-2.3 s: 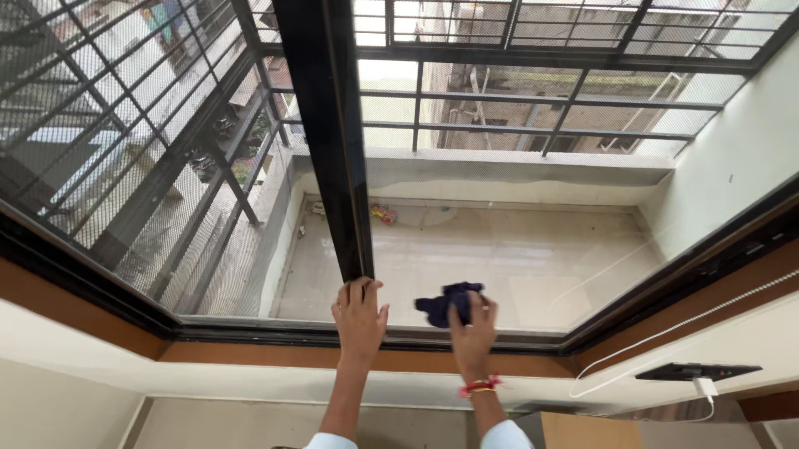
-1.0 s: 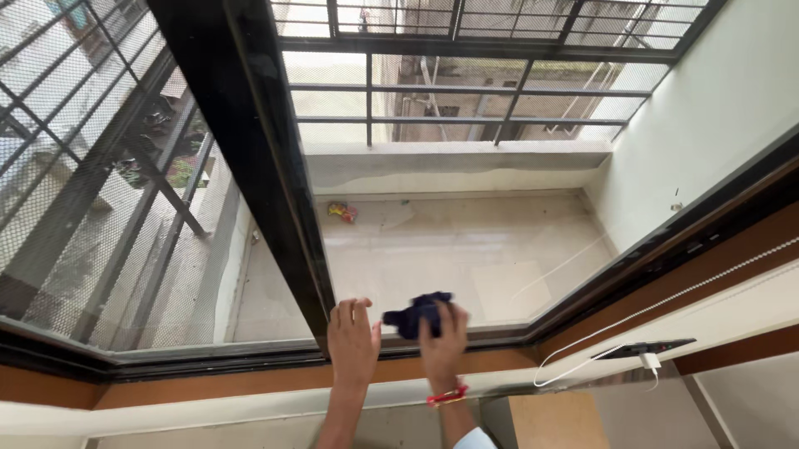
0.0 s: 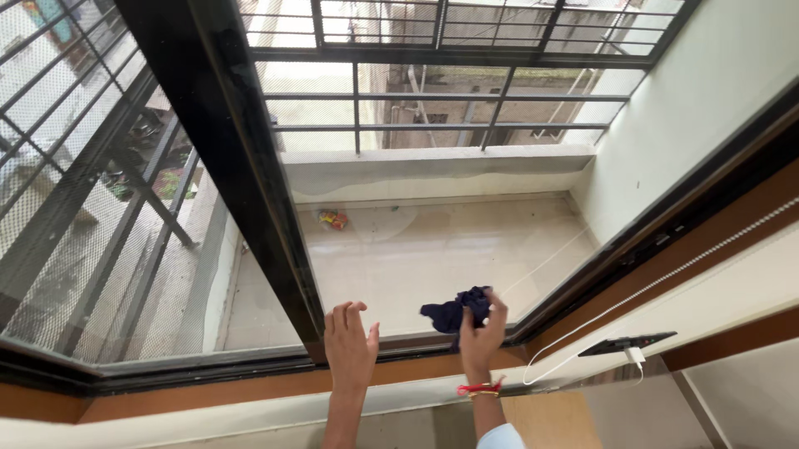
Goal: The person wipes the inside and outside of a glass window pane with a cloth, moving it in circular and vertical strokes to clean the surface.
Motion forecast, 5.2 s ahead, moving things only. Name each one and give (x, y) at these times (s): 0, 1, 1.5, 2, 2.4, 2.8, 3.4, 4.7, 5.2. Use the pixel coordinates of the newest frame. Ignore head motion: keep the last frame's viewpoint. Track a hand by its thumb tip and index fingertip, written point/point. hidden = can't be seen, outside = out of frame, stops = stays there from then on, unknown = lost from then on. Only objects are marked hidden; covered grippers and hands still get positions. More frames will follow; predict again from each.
dark navy cloth: (456, 311) (472, 312) (467, 313) (461, 315) (484, 305) (499, 305) (515, 304) (555, 299) (563, 305)
left hand: (377, 324)/(363, 308) (391, 325)/(387, 306) (407, 317)/(404, 300) (403, 317)/(397, 300) (400, 318)/(394, 301) (405, 323)/(393, 307) (427, 327)/(418, 305) (444, 317)/(441, 299) (449, 321)/(446, 303)
right hand: (467, 307)/(492, 289) (487, 310)/(496, 293) (483, 312)/(487, 294) (471, 312)/(481, 296) (494, 301)/(511, 285) (510, 296)/(528, 283) (522, 307)/(545, 285) (567, 292)/(584, 281) (579, 296)/(597, 284)

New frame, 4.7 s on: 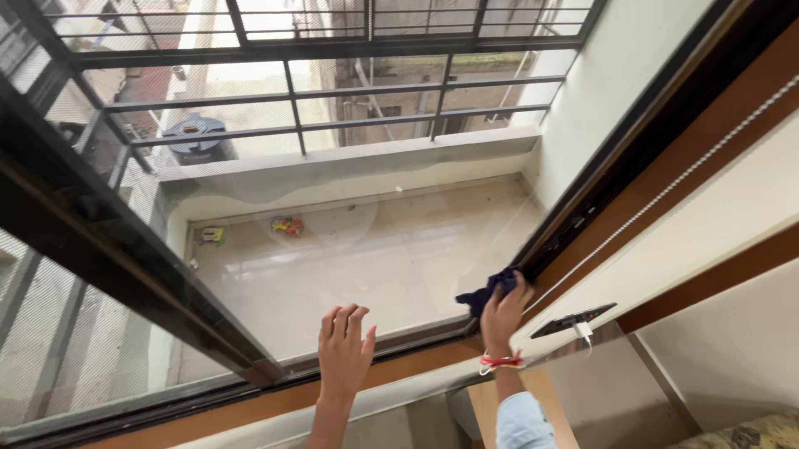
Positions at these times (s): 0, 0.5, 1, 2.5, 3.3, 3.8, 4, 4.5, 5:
dark navy cloth: (488, 293) (497, 298) (479, 296) (443, 298) (379, 312) (350, 318) (366, 314) (334, 321) (373, 311)
left hand: (371, 328)/(364, 311) (377, 332)/(370, 315) (369, 330)/(363, 314) (328, 331)/(320, 316) (271, 336)/(240, 314) (245, 357)/(191, 317) (249, 353)/(199, 313) (259, 352)/(214, 307) (260, 356)/(207, 308)
right hand: (500, 285)/(514, 271) (512, 287)/(527, 273) (490, 286)/(500, 271) (453, 285)/(467, 270) (390, 302)/(395, 280) (364, 310)/(369, 288) (376, 308)/(381, 284) (339, 315)/(340, 293) (386, 298)/(395, 281)

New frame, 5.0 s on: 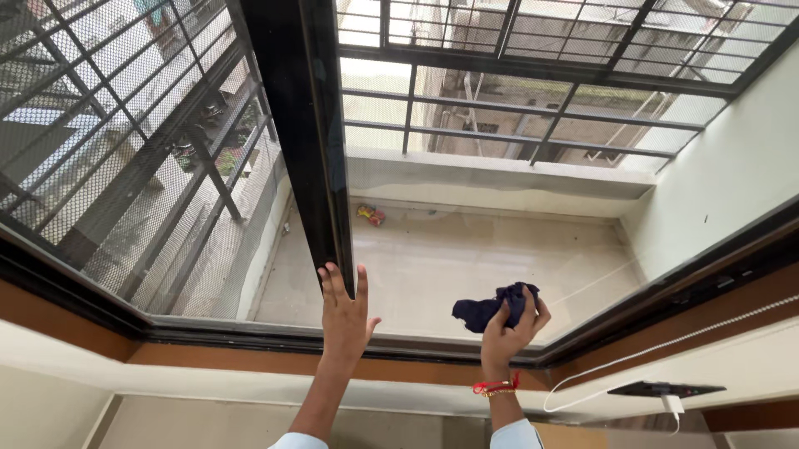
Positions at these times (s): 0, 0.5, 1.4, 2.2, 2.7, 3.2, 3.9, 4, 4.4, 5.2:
dark navy cloth: (494, 309) (479, 309) (445, 307) (474, 311) (482, 313) (437, 304) (436, 305) (446, 302) (411, 301) (403, 292)
left hand: (382, 320)/(360, 265) (381, 325)/(359, 265) (372, 328)/(368, 272) (372, 316)/(348, 274) (367, 317)/(350, 272) (366, 317)/(350, 272) (345, 313)/(358, 288) (346, 319)/(359, 296) stops
right hand: (508, 301)/(524, 286) (486, 306)/(495, 286) (450, 312)/(451, 289) (479, 307)/(490, 289) (487, 308)/(500, 288) (444, 307)/(443, 284) (443, 307)/(447, 283) (455, 301)/(462, 281) (417, 307)/(416, 282) (409, 298)/(400, 275)

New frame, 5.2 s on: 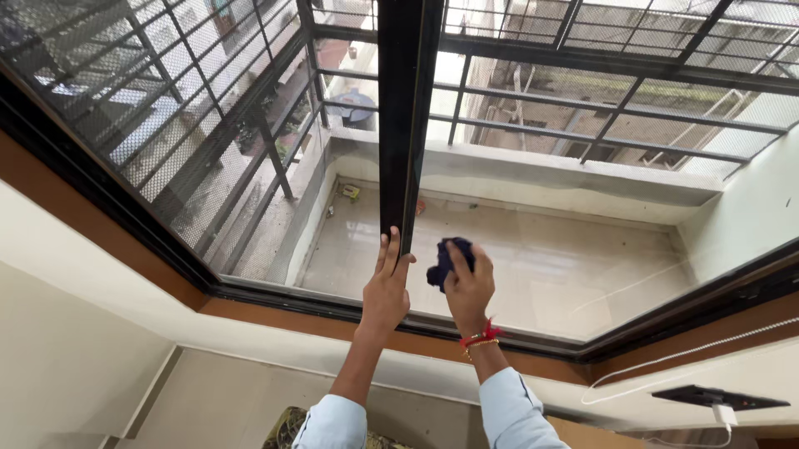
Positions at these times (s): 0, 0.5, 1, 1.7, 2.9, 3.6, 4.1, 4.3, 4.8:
dark navy cloth: (449, 262) (444, 267) (422, 271) (420, 274) (444, 283) (444, 279) (464, 283) (472, 287) (476, 290)
left hand: (394, 282)/(411, 261) (397, 280)/(411, 258) (423, 287)/(401, 266) (426, 281)/(412, 260) (455, 288)/(449, 270) (455, 288)/(446, 268) (467, 294)/(461, 272) (440, 285)/(435, 272) (450, 289)/(447, 274)
right hand: (455, 269)/(448, 245) (437, 280)/(426, 255) (412, 285)/(411, 259) (446, 292)/(451, 280) (514, 304)/(518, 298) (499, 302)/(505, 290) (464, 297)/(469, 269) (485, 287)/(496, 269) (488, 289)/(496, 272)

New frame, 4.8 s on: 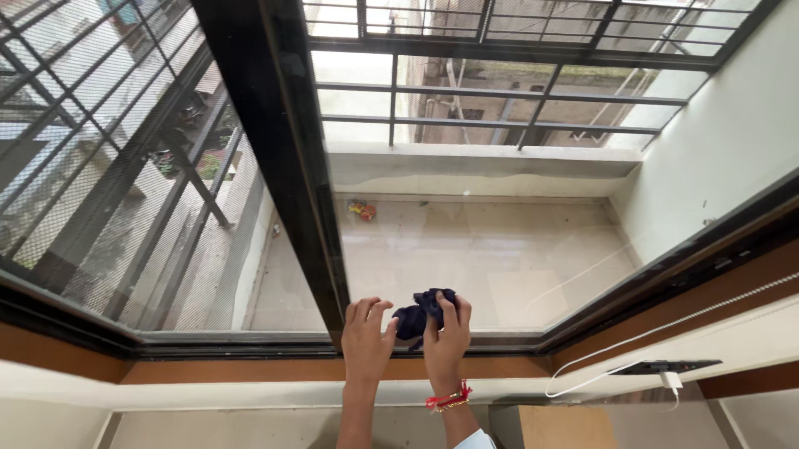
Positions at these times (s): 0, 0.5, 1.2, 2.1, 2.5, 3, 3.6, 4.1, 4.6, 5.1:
dark navy cloth: (422, 314) (450, 310) (463, 308) (514, 311) (505, 314) (494, 313) (519, 323) (535, 319) (554, 313) (593, 315)
left hand: (395, 319)/(390, 305) (402, 315)/(398, 303) (403, 311)/(403, 298) (413, 300)/(408, 293) (413, 304)/(408, 297) (418, 315)/(408, 299) (476, 331)/(477, 316) (490, 331)/(491, 318) (484, 332)/(484, 318) (499, 326)/(501, 312)
right hand: (434, 311)/(439, 293) (463, 307)/(476, 289) (482, 304)/(492, 287) (525, 302)/(549, 288) (519, 311)/(530, 290) (506, 316)/(509, 293) (537, 322)/(547, 301) (552, 313)/(565, 297) (567, 309)/(586, 292) (607, 309)/(630, 295)

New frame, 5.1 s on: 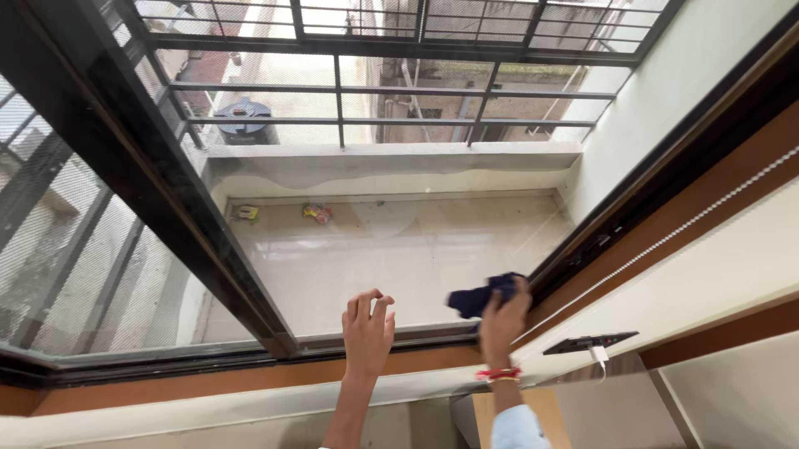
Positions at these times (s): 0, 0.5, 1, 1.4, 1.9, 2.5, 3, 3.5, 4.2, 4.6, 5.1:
dark navy cloth: (483, 297) (490, 295) (494, 296) (480, 300) (453, 299) (458, 301) (476, 297) (491, 303) (489, 304) (486, 304) (459, 303)
left hand: (391, 315)/(390, 302) (396, 312)/(394, 298) (396, 309)/(395, 295) (396, 307)/(396, 294) (397, 311)/(394, 296) (400, 315)/(397, 302) (395, 316)/(391, 301) (389, 319)/(384, 304) (384, 327)/(379, 311) (348, 318)/(348, 306) (349, 318)/(346, 301)
right hand: (495, 290)/(514, 275) (507, 288)/(525, 274) (510, 287)/(529, 273) (496, 296)/(507, 277) (469, 302)/(475, 281) (472, 298)/(479, 279) (481, 296)/(495, 278) (506, 295)/(519, 283) (505, 297)/(522, 284) (500, 296)/(520, 283) (473, 297)/(488, 282)

